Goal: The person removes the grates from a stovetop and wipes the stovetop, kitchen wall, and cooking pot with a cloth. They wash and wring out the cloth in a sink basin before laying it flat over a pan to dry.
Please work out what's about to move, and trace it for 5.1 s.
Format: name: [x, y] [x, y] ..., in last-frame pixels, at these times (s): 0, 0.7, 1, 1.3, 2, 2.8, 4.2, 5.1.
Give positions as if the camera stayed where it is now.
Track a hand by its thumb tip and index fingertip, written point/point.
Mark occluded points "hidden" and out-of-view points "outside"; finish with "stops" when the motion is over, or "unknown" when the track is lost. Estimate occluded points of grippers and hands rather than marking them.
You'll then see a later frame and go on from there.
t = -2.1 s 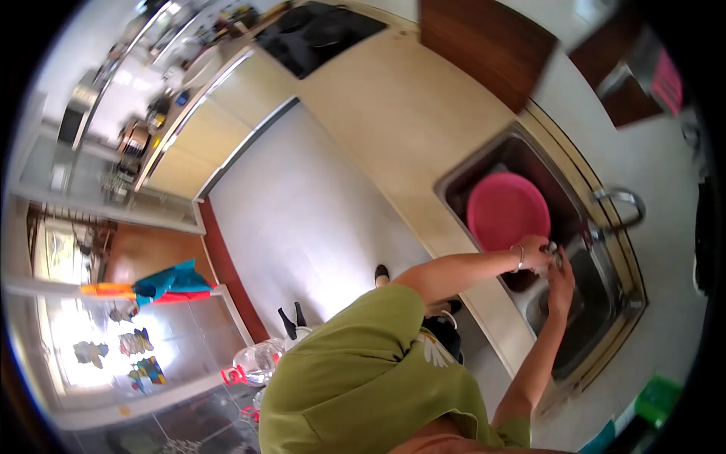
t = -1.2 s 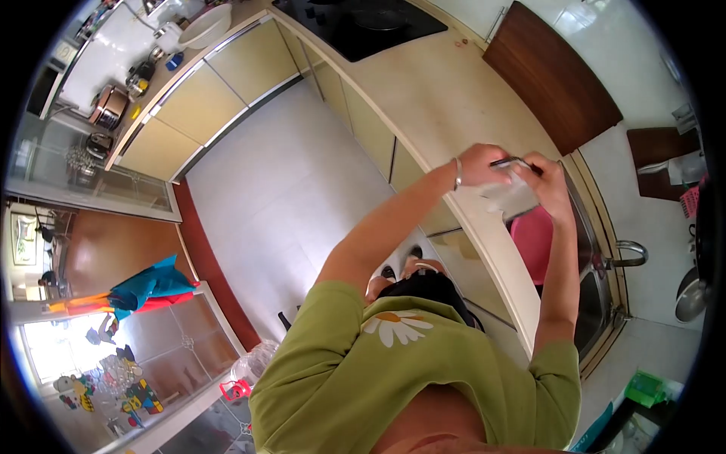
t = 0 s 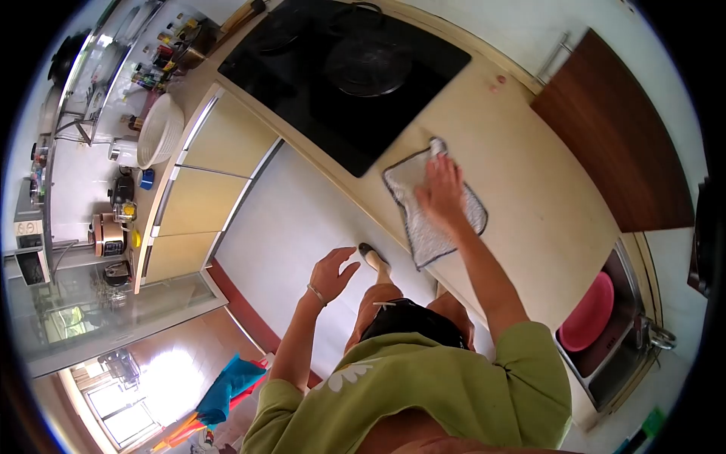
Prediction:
white dishcloth with grey trim: [433, 207] [417, 100] stops
black ring-shaped burner grate: [358, 18] [358, 18] [358, 18] [356, 23] [351, 12] [358, 58] [319, 49] [315, 50]
left hand: [356, 266]/[353, 251] [271, 106]/[275, 101] [319, 26]/[319, 30] [328, 18]/[331, 24] [316, 11]/[317, 13] [327, 65]/[325, 65] [290, 79]/[295, 72] [303, 75]/[306, 66]
right hand: [421, 186]/[433, 161] [428, 34]/[437, 34] [379, 15]/[390, 16] [376, 22]/[388, 22] [387, 13]/[397, 7] [398, 57]/[404, 46] [323, 75]/[322, 64] [371, 71]/[381, 65]

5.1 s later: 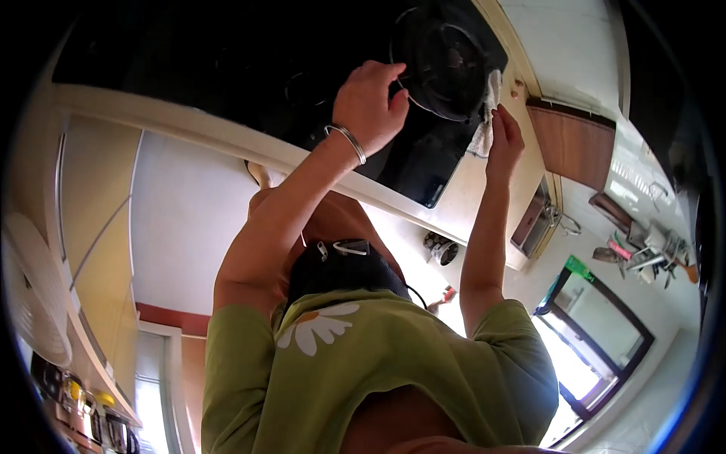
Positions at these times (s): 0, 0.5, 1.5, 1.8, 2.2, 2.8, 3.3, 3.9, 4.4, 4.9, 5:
black ring-shaped burner grate: [447, 57] [459, 69] [447, 52] [445, 51] [454, 61] [444, 63] [449, 58] [449, 57] [449, 57] [458, 69] [458, 69]
left hand: [399, 89]/[400, 68] [423, 42]/[410, 24] [436, 55]/[423, 41] [430, 59]/[420, 54] [423, 51]/[395, 40] [342, 192]/[341, 176] [288, 208]/[287, 196] [295, 202]/[293, 190] [310, 197]/[312, 183] [382, 159]/[390, 143] [409, 135]/[418, 118]
right hand: [492, 115]/[498, 105] [483, 95]/[484, 90] [501, 71]/[497, 64] [498, 69]/[495, 63] [524, 85]/[524, 77] [438, 94]/[444, 80] [435, 86]/[436, 71] [441, 91]/[440, 78] [441, 93]/[445, 78] [517, 136]/[513, 123] [517, 139]/[515, 126]

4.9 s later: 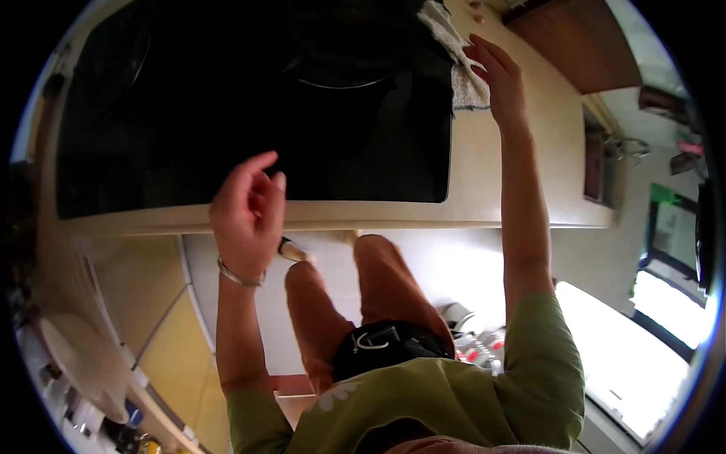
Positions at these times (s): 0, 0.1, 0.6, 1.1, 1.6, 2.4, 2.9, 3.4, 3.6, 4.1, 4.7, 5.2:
white dishcloth with grey trim: [461, 62] [461, 62] [461, 62] [461, 62] [460, 59] outside [437, 119] [305, 146] [266, 121] [217, 36] [147, 90] [108, 155]
left hand: [275, 179]/[271, 157] [284, 133]/[278, 108] [289, 38]/[261, 11] [301, 47]/[277, 16] [299, 71]/[277, 36] [228, 224]/[203, 193] [178, 332]/[157, 313] [136, 338]/[120, 323] [125, 319]/[110, 304] [81, 255]/[72, 240] [55, 216]/[50, 205] [54, 209]/[50, 203]
right hand: [482, 47]/[471, 38] [490, 52]/[479, 40] [463, 45]/[454, 27] [419, 32]/[419, 15] [479, 80]/[473, 59] outside [420, 138]/[432, 105] [284, 179]/[277, 143] [250, 146]/[235, 113] [182, 52]/[202, 13] [129, 122]/[119, 94] [98, 195]/[86, 167]

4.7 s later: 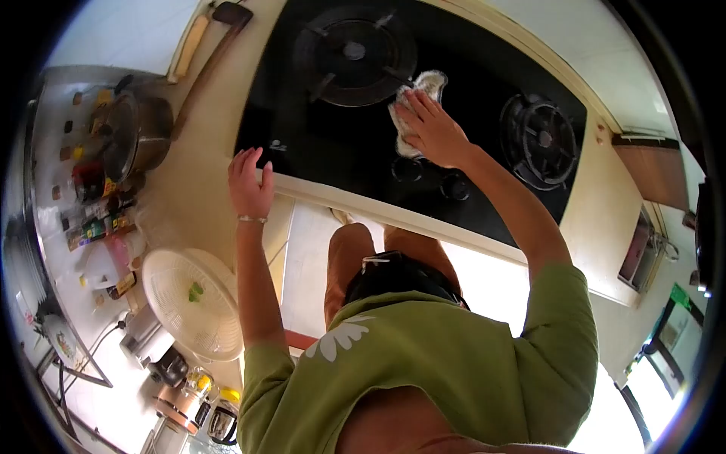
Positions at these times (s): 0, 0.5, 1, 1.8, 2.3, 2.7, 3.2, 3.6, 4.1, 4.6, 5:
white dishcloth with grey trim: [415, 111] [349, 138] [260, 77] outside outside outside [439, 48] [409, 112] [307, 108] [261, 114] [375, 177]
left hand: [266, 165]/[258, 150] [234, 147]/[228, 139] [223, 132]/[222, 131] [231, 119]/[226, 114] [231, 120]/[226, 114] [234, 122]/[231, 118] stops
right hand: [405, 134]/[399, 103] [339, 170]/[326, 138] [243, 90]/[256, 58] outside outside [345, 2]/[337, 1] [439, 54]/[428, 42] [403, 125]/[401, 102] [299, 121]/[297, 100] [260, 144]/[252, 129] [383, 207]/[377, 189]

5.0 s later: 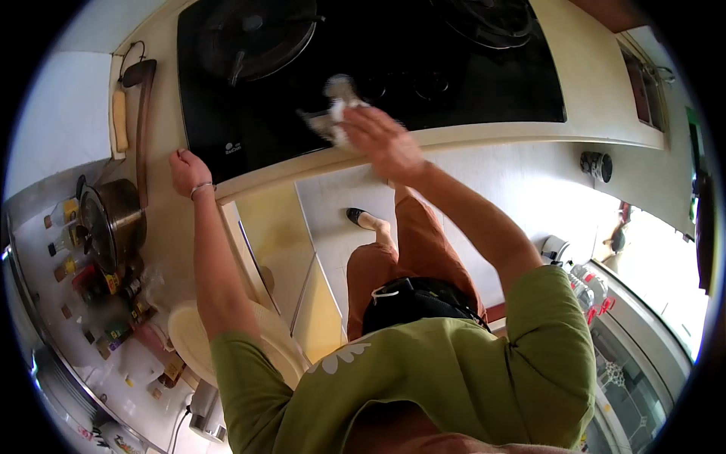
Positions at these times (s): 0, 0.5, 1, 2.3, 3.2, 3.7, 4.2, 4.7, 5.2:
white dishcloth with grey trim: [337, 115] [446, 113] [378, 47] outside [161, 28] [169, 94] [130, 102] [148, 149] [166, 22]
long-handled wooden mallet: [143, 127] [143, 127] [143, 127] [143, 127] [149, 135] [140, 162] [148, 167] [140, 148] [139, 131]
left hand: [181, 149]/[179, 150] [183, 147]/[181, 149] [181, 148]/[181, 151] [179, 148]/[175, 148] [147, 151]/[137, 150] [137, 191]/[127, 186] [138, 201]/[129, 194] [132, 179]/[123, 173] [129, 166]/[118, 160]
right hand: [365, 141]/[346, 124] [449, 133]/[442, 115] [384, 47]/[377, 41] outside [159, 40]/[155, 35] [168, 110]/[162, 105] [137, 107]/[124, 108] [156, 158]/[144, 157] [162, 35]/[161, 25]

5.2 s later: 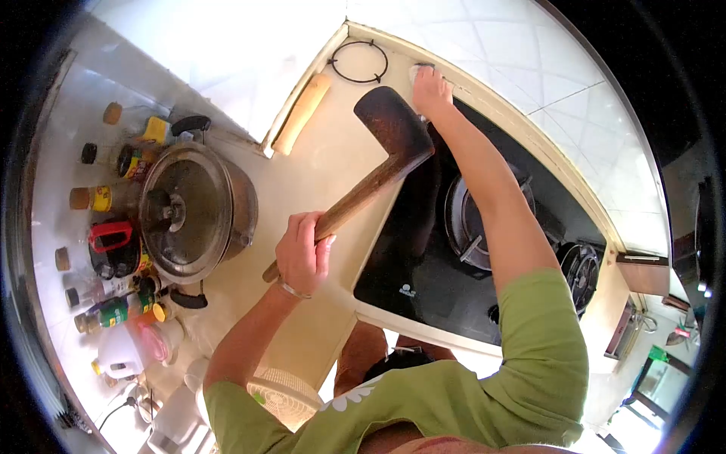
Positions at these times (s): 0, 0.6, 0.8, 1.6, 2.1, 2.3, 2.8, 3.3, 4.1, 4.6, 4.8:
white dishcloth with grey trim: [429, 82] [388, 176] [356, 236] [556, 86] outside [438, 35] [547, 34] [533, 27] [560, 55] outside [289, 56]
long-handled wooden mallet: [357, 199] [350, 173] [357, 164] stops
left hand: [328, 234]/[320, 213] [341, 201]/[331, 183] [349, 190]/[340, 173] [360, 177]/[353, 161] [356, 176]/[352, 154] [356, 178]/[353, 156] [357, 178]/[354, 156] [359, 178]/[356, 155] [359, 178]/[357, 158] [355, 176]/[352, 158] [357, 179]/[352, 161]
right hand: [414, 88]/[420, 76] [375, 196]/[381, 180] [347, 258]/[349, 249] [556, 79]/[558, 68] [383, 11]/[370, 3] [432, 52]/[415, 40] [541, 57]/[509, 27] [528, 52]/[502, 27] [551, 72]/[533, 43] outside [280, 49]/[304, 29]

